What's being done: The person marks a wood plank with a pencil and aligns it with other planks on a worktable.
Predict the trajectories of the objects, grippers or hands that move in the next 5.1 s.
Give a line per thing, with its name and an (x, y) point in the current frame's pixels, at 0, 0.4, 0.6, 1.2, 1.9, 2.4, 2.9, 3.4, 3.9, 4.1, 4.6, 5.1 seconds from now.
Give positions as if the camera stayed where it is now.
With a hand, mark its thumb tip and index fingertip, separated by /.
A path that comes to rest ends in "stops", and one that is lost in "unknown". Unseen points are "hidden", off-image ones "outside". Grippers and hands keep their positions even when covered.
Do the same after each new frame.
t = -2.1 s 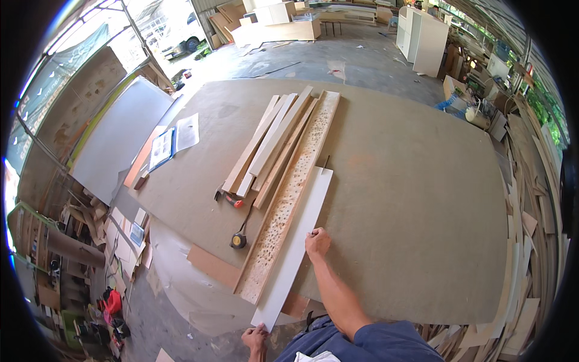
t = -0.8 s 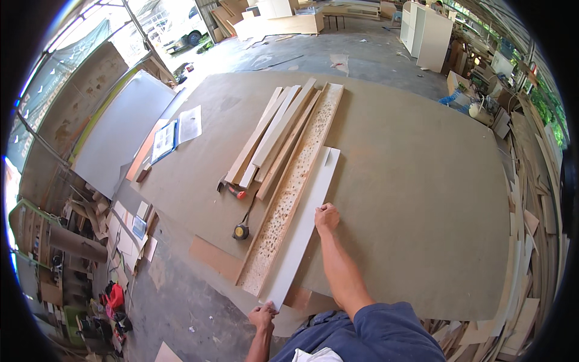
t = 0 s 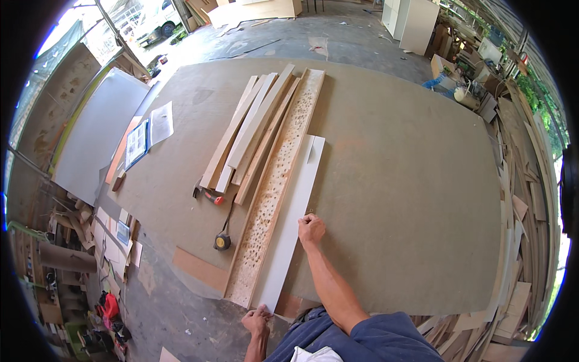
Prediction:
white wood plank: (291, 222) (295, 212) (294, 207) (297, 202) (302, 184) (308, 172) (308, 166) (314, 153) (312, 147) stops
left hand: (262, 305)/(262, 311) (267, 292)/(266, 298) (268, 284)/(269, 291) (271, 280)/(271, 286) (277, 259)/(277, 265) (283, 242)/(284, 249) (283, 238)/(284, 245) (288, 218)/(289, 225) (287, 212)/(286, 217) (287, 213)/(286, 218) (280, 217)/(284, 200) (279, 218)/(284, 202)
right hand: (300, 219)/(304, 223) (305, 205)/(308, 207) (306, 198)/(309, 200) (302, 225)/(302, 227) (307, 203)/(309, 205) (310, 194)/(312, 195) (303, 214)/(305, 216) (309, 195)/(310, 197) (301, 207)/(305, 202) (296, 220)/(301, 211) (301, 220)/(301, 212) (304, 224)/(302, 213)

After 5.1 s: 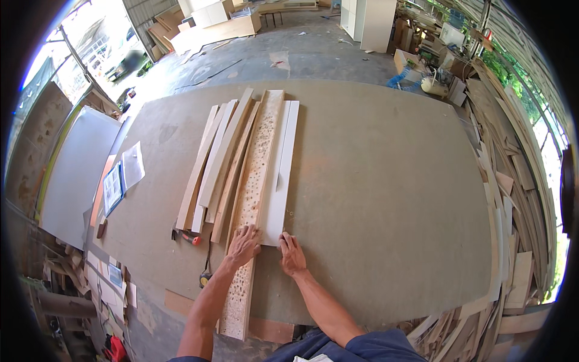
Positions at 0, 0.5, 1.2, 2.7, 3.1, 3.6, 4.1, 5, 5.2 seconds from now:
white wood plank: (283, 170) (284, 164) (285, 155) (290, 132) (303, 119) (301, 119) (304, 120) (312, 140) (307, 180)
narrow white wood strip: hidden hidden hidden (281, 133) (285, 119) (285, 113) (282, 98) (206, 162) (206, 162)
left hand: (258, 249)/(260, 232) (260, 239)/(261, 223) (260, 229)/(262, 214) (265, 197)/(267, 183) (267, 176)/(269, 168) (278, 156)/(270, 149) (271, 140)/(263, 131) (191, 243)/(183, 235) (194, 264)/(193, 259)
right hand: (284, 251)/(280, 241) (284, 239)/(283, 231) (284, 228)/(283, 220) (289, 193)/(289, 184) (305, 172)/(309, 161) (298, 169)/(308, 157) (302, 169)/(312, 158) (324, 200)/(322, 197) (310, 259)/(312, 250)

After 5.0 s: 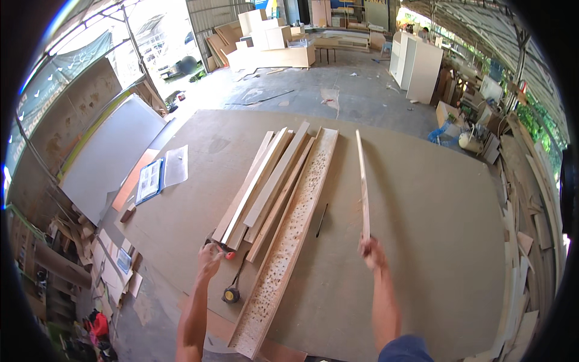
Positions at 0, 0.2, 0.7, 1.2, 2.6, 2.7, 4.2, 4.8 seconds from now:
white wood plank: (364, 184) (357, 220) (237, 244) (257, 173) (275, 194) stops
left hand: (224, 254)/(218, 245) (224, 275)/(223, 270) (270, 317)/(258, 304) (252, 243)/(236, 227) outside outside outside outside
right hand: (365, 242)/(363, 239) (344, 294)/(346, 286) (259, 348)/(268, 331) (320, 352)/(323, 348) outside outside (468, 340)/(466, 347) (398, 345)/(403, 340)

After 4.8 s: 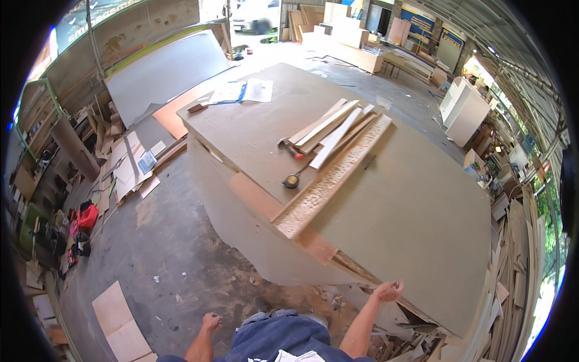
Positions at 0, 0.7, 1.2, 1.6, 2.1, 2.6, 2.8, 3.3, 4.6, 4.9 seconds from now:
black and yellow tape measure: (290, 182) (290, 182) (290, 179) (222, 155) (146, 146) (150, 123) (153, 113) (156, 108) (202, 75) (219, 68)
left hand: (221, 317)/(222, 318) (205, 294)/(206, 295) (174, 244)/(177, 245) (176, 180)/(177, 177) (152, 156)/(155, 153) (155, 134)/(160, 130) (157, 123)/(160, 120) (160, 113)/(161, 114) (204, 81)/(207, 82) (220, 73)/(222, 74)
right hand: (397, 283)/(400, 281) (310, 197)/(318, 184) (296, 194)/(308, 188) (234, 161)/(235, 167) (153, 153)/(157, 162) (157, 132)/(159, 138) (158, 119)/(160, 125) (173, 112)/(177, 117) (203, 111)/(204, 111) (232, 79)/(232, 80)

